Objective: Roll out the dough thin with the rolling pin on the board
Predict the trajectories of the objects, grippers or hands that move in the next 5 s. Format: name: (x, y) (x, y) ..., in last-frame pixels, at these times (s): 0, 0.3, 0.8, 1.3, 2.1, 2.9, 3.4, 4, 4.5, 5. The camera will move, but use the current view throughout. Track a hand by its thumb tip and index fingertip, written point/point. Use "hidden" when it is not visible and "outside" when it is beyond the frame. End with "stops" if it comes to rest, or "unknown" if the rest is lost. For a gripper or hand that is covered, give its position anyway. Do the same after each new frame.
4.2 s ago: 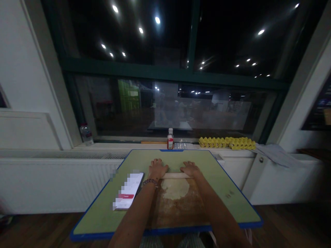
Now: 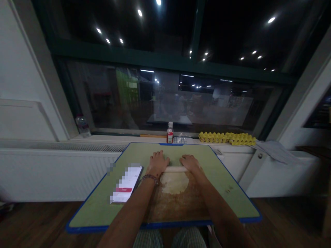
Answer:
left hand: (167, 158)/(163, 152) (166, 157)/(162, 153) (167, 158)/(162, 156) (168, 165)/(167, 164) (168, 162)/(165, 158) (164, 154)/(162, 154) (164, 157)/(161, 156) (167, 161)/(162, 156) (168, 166)/(165, 161) (171, 170)/(168, 163)
right hand: (181, 159)/(182, 157) (182, 157)/(183, 156) (181, 159)/(182, 157) (178, 168)/(179, 165) (177, 164)/(180, 160) (183, 154)/(183, 154) (182, 156)/(184, 156) (182, 160)/(187, 153) (184, 165)/(183, 161) (184, 168)/(184, 164)

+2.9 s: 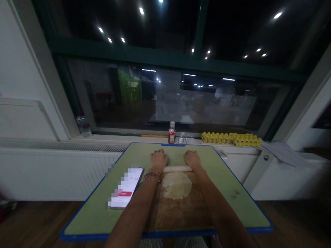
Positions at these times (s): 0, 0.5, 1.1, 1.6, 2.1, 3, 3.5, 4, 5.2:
wooden rolling pin: (176, 169) (176, 170) (177, 172) (178, 174) (178, 177) (178, 177) (178, 175) (178, 173) (177, 169)
left hand: (165, 155)/(163, 155) (166, 158)/(163, 157) (169, 163)/(163, 157) (170, 168)/(167, 162) (173, 173)/(170, 165) (180, 180)/(173, 167) (175, 168)/(171, 160) (174, 163)/(170, 157) (171, 158)/(168, 157)
right hand: (186, 155)/(186, 155) (185, 157)/(186, 157) (185, 161)/(190, 154) (187, 167)/(185, 163) (187, 171)/(187, 166) unknown

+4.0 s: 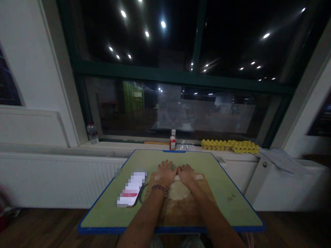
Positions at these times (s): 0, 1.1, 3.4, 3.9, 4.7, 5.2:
right hand: (175, 175)/(178, 172) (178, 163)/(182, 161) (178, 173)/(176, 170) (178, 169)/(178, 167) (180, 164)/(184, 165) (181, 162)/(184, 163)

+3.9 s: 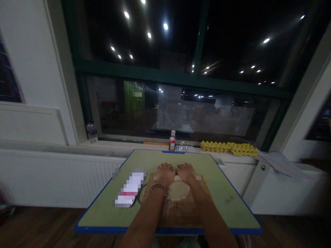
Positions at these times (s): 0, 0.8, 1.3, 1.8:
right hand: (177, 169)/(177, 168) (180, 165)/(183, 166) stops

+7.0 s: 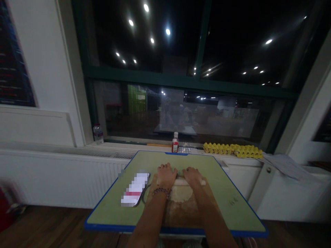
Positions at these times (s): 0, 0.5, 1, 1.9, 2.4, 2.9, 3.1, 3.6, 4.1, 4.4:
left hand: (175, 169)/(171, 167) (175, 170)/(173, 170) (175, 169)/(172, 171) (175, 169)/(171, 172) (175, 171)/(172, 174) stops

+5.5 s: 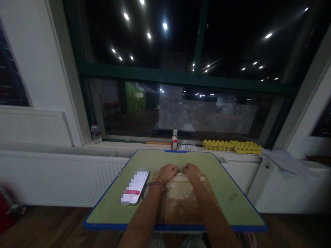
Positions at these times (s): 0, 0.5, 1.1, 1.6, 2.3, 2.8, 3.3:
wooden rolling pin: (181, 178) (181, 179) (181, 179) (181, 180) (181, 184) (182, 189) (183, 195)
flat pale dough sheet: (180, 189) (180, 188) (180, 189) (180, 189) (181, 191) (182, 192) (181, 196)
left hand: (179, 166)/(177, 175) (181, 172)/(177, 177) (178, 171)/(178, 176) (175, 173)/(175, 173) (177, 181)/(179, 178) (178, 193)/(180, 182) (177, 214)/(182, 192)
right hand: (182, 172)/(186, 168) (181, 172)/(183, 168) (178, 171)/(178, 169) (178, 174)/(176, 172) (182, 180)/(178, 179) (184, 192)/(179, 185) (184, 213)/(180, 192)

